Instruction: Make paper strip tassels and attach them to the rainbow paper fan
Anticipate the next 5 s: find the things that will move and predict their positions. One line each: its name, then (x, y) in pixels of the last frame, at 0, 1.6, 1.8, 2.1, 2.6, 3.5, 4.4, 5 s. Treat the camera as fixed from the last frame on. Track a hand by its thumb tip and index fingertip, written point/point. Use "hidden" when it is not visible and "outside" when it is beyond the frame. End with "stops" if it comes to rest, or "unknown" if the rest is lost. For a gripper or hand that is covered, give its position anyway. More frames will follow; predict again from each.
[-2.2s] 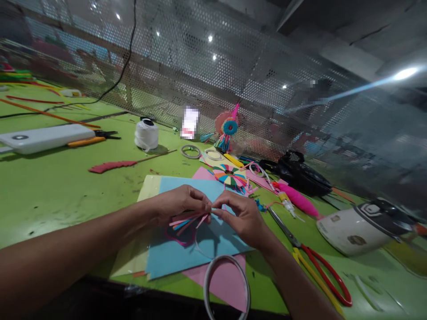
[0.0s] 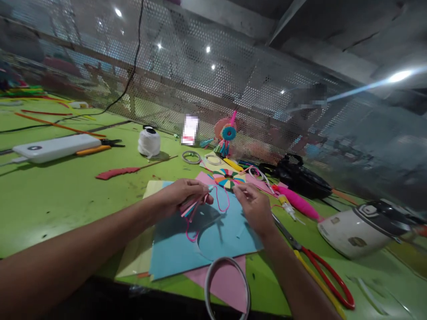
rainbow paper fan: (228, 178) (228, 178) (228, 178) (228, 178) (239, 186) (238, 183) (204, 159) (209, 167)
right hand: (235, 189)/(232, 191) (257, 194)/(259, 196) (247, 193)/(252, 194) (259, 186)/(259, 187) (264, 172)/(262, 167) (258, 155)/(257, 151) (245, 128)/(243, 119) (228, 126)/(227, 127)

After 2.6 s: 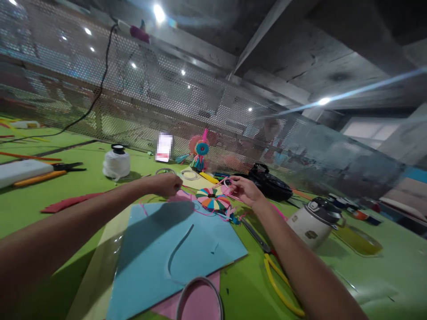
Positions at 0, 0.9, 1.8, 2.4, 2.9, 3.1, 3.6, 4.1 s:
paper strip tassel: hidden hidden hidden hidden (144, 198) (145, 195) (147, 193) (163, 190)
paper strip tassel: (228, 214) (228, 214) (228, 214) (228, 214) (206, 210) (209, 205) (189, 172) (179, 190)
rainbow paper fan: (213, 199) (212, 196) (175, 177) (184, 184) (176, 194) stops
left hand: (174, 192)/(175, 195) (198, 207)/(208, 196) (161, 198)/(173, 182) (171, 202)/(180, 187) (172, 191)/(173, 183) (165, 187)/(171, 181) (166, 181)/(171, 176) (148, 194)/(151, 181)
right hand: (232, 184)/(231, 179) (225, 168)/(224, 165) (206, 149)/(204, 141) (198, 144)/(197, 145) (211, 212)/(206, 208) (214, 204)/(210, 205) (193, 179)/(189, 176) (197, 198)/(192, 198)

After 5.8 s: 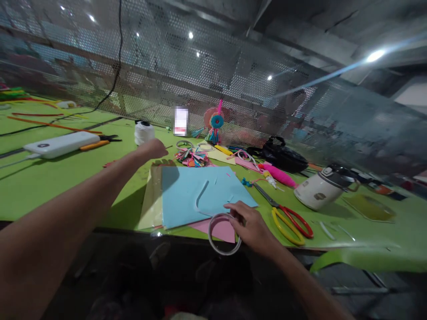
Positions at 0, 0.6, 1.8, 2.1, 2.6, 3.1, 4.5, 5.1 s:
roll of white tape: (225, 234) (239, 224) (244, 205) (255, 181) (238, 184) (225, 170) (204, 186) (205, 174)
right hand: (231, 218)/(223, 207) (234, 208)/(231, 206) (233, 195)/(232, 197) (245, 175)/(247, 176) (231, 167)/(226, 162) (227, 154)/(224, 152) (211, 170)/(211, 175) (218, 159)/(214, 169)

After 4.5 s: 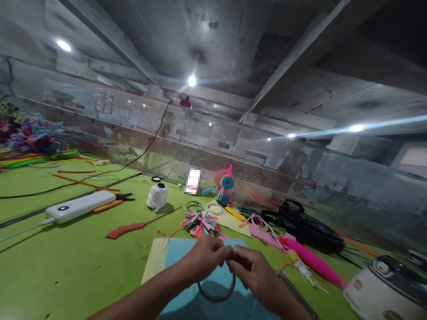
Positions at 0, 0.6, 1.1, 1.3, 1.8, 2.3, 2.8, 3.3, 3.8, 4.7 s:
roll of white tape: (216, 277) (219, 257) (220, 238) (227, 206) (212, 200) hidden hidden hidden hidden hidden
left hand: (233, 244)/(222, 261) (226, 227)/(219, 250) (211, 216)/(211, 232) (218, 229)/(212, 239) (228, 279)/(226, 281) (227, 283)/(226, 286) (223, 275)/(224, 280) (221, 270)/(220, 273) stops
right hand: (228, 260)/(228, 265) (236, 243)/(230, 254) (230, 233)/(230, 243) (232, 204)/(232, 209) (208, 189)/(208, 191) unknown

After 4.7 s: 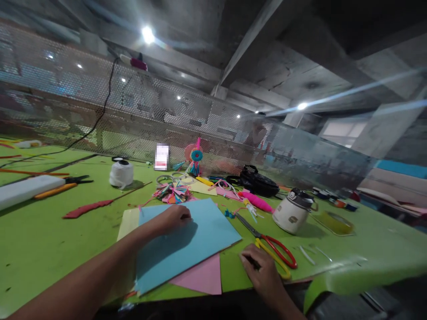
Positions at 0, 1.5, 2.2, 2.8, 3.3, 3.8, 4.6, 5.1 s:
left hand: (188, 220)/(188, 223) (190, 222)/(190, 221) (190, 223)/(190, 222) (188, 223)/(189, 226) (188, 222)/(189, 224) (165, 207)/(162, 202) (164, 209)/(157, 211) (164, 200)/(162, 206)
right hand: (242, 256)/(242, 264) (226, 242)/(224, 239) (226, 243)/(224, 240) (226, 243)/(224, 240) (227, 240)/(224, 239) (228, 236)/(229, 226) (206, 294)/(208, 273) (213, 293)/(206, 275)

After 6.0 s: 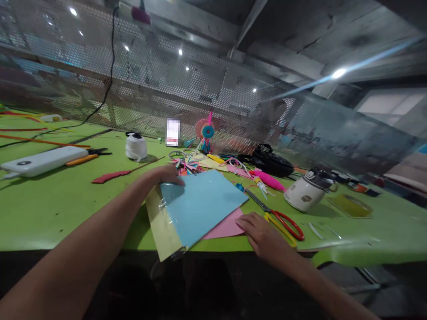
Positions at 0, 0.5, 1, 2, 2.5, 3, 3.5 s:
pack of blue and yellow paper: (195, 206) (185, 205) (192, 208) (205, 204) (230, 174) (236, 152) (221, 138)
pink paper sheet: (225, 226) (222, 231) (230, 223) (221, 214) (215, 208) stops
left hand: (184, 184)/(179, 182) (179, 176)/(182, 175) (183, 179)/(184, 182) (191, 170)/(195, 165) (187, 151)/(192, 156) (166, 126)/(184, 138) (198, 127)/(195, 119)
right hand: (247, 232)/(235, 224) (248, 225)/(238, 223) (254, 211)/(251, 202) (244, 182)/(239, 179) (272, 177)/(269, 175) (282, 176)/(278, 173) (268, 179)/(263, 167)

